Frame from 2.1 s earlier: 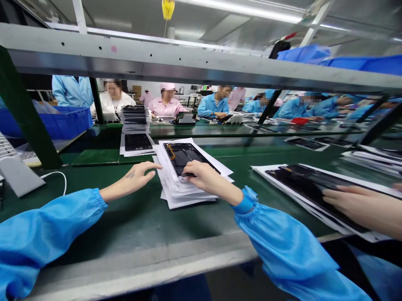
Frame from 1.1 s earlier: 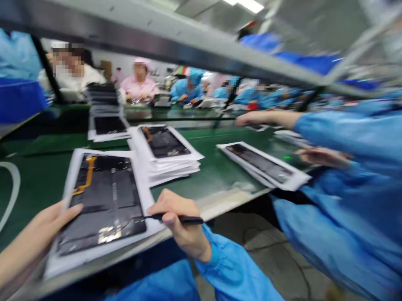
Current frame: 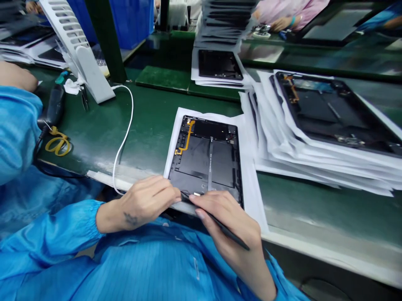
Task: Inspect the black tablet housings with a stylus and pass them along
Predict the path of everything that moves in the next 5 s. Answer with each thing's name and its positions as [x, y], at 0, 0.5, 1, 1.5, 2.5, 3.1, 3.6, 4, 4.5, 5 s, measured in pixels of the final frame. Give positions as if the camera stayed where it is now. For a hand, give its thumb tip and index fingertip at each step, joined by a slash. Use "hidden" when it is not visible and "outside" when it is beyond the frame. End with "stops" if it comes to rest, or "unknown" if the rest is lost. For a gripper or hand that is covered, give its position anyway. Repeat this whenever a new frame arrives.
black stylus: [220, 224] [183, 201] [189, 200] [183, 216] [205, 205] [197, 201] [193, 199] [190, 198] [194, 209] [198, 223]
left hand: [177, 196]/[181, 199] [171, 181]/[171, 180] [172, 183]/[175, 183] [163, 185]/[168, 185] [157, 197]/[167, 188] [170, 195]/[181, 169] [170, 194]/[181, 171] [171, 194]/[181, 172] [172, 195]/[180, 172] [160, 190]/[171, 172]
right hand: [199, 211]/[190, 203] [189, 186]/[176, 194] [184, 185]/[175, 192] [190, 195]/[173, 187] [195, 208]/[187, 166] [193, 194]/[173, 186] [189, 193]/[173, 188] [184, 196]/[172, 189] [174, 194]/[174, 195] [198, 197]/[184, 174]

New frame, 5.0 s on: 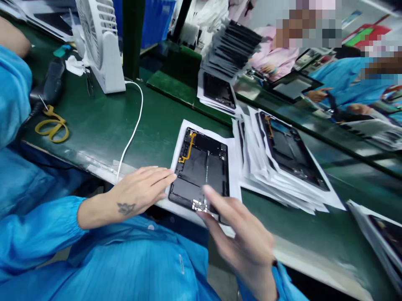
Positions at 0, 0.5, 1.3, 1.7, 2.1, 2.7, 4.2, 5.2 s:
black stylus: [201, 228] [206, 243] [215, 207] [212, 212] [230, 230] [232, 231] [233, 232] [234, 246]
left hand: [166, 194]/[177, 178] [167, 199]/[174, 195] [170, 204]/[181, 196] [168, 201]/[176, 197] [169, 199]/[175, 197] [184, 203]/[188, 199] [181, 202]/[189, 199] [178, 199]/[191, 199]
right hand: [205, 205]/[201, 184] [187, 219]/[183, 209] [193, 194]/[186, 197] [190, 198]/[183, 200] [210, 213]/[203, 214] [208, 213]/[200, 211] [208, 212]/[201, 210] [210, 221]/[206, 218]

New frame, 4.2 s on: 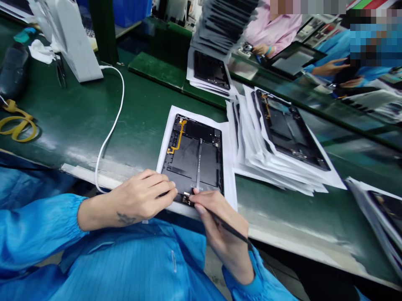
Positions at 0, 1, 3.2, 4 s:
black stylus: [223, 223] [224, 238] hidden hidden
black tablet housing on white sheet: [289, 129] [289, 129] [289, 129] [301, 125]
left hand: [168, 195]/[177, 192] [165, 192]/[180, 191] [262, 138]/[259, 140] [330, 111]/[310, 113]
right hand: [198, 204]/[189, 203] [200, 213]/[194, 211] [302, 155]/[282, 149] [330, 157]/[305, 157]

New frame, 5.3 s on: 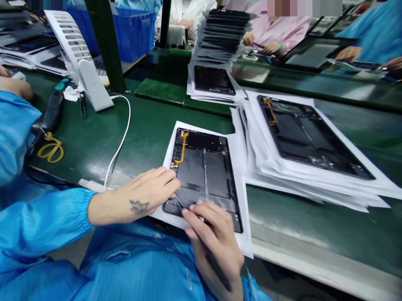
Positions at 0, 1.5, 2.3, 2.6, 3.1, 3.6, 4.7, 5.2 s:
black stylus: [210, 255] [179, 234] [191, 232] hidden hidden hidden hidden [241, 243]
left hand: [172, 192]/[168, 199] [161, 199]/[166, 202] [152, 211]/[165, 202] [152, 200]/[166, 195] [166, 208]/[175, 182] [166, 207]/[175, 182] [167, 208]/[175, 185] [147, 203]/[163, 199]
right hand: [194, 227]/[184, 213] [188, 213]/[169, 203] [179, 232]/[176, 196] [194, 213]/[181, 195] [186, 207]/[167, 200] [186, 206]/[169, 200] [169, 211]/[169, 211] [260, 234]/[198, 212]

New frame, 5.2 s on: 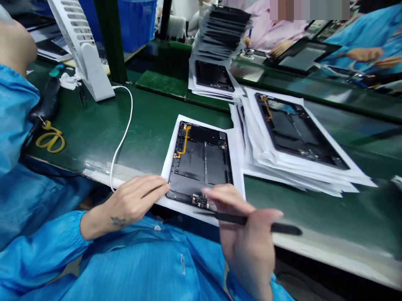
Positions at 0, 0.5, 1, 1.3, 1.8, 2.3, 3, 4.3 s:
black stylus: [248, 222] [210, 246] [221, 211] [210, 199] [220, 212] [227, 235] [249, 231] [302, 224]
black tablet housing on white sheet: [201, 165] [201, 165] [201, 165] [201, 165] [201, 165] [201, 165] [201, 165] [221, 67]
left hand: [154, 192]/[169, 188] [159, 193]/[171, 193] [167, 199]/[179, 192] [169, 202]/[180, 192] [161, 198]/[172, 194] [181, 199]/[187, 193] [172, 152]/[171, 130] [237, 55]/[234, 43]
right hand: [266, 212]/[206, 198] [191, 211]/[184, 204] [195, 200]/[187, 199] [187, 190]/[180, 193] [196, 198]/[189, 199] [204, 212]/[195, 207] [221, 208]/[215, 207] [287, 203]/[300, 181]

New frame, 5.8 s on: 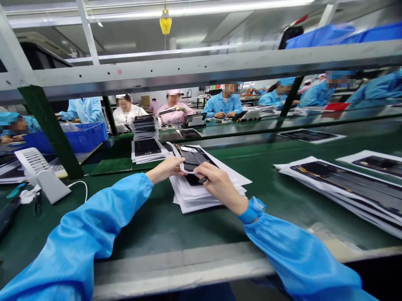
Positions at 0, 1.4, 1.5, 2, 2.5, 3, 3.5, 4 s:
black stylus: [202, 181] outside outside outside [132, 290] [137, 282] [138, 282] outside
black tablet housing on white sheet: [196, 162] [152, 227] [153, 228] [153, 224] stops
left hand: [187, 155]/[189, 164] [112, 262]/[123, 261] [115, 265]/[124, 262] [122, 262]/[122, 272] [121, 258]/[114, 269] [117, 259]/[122, 255] [120, 259]/[123, 260] [114, 263]/[115, 268]
right hand: [202, 172]/[195, 175] [149, 292]/[135, 289] [145, 290]/[132, 286] [144, 282]/[131, 273] [138, 264]/[126, 267] [132, 260]/[129, 277] [132, 260]/[129, 279] [136, 270]/[123, 266]

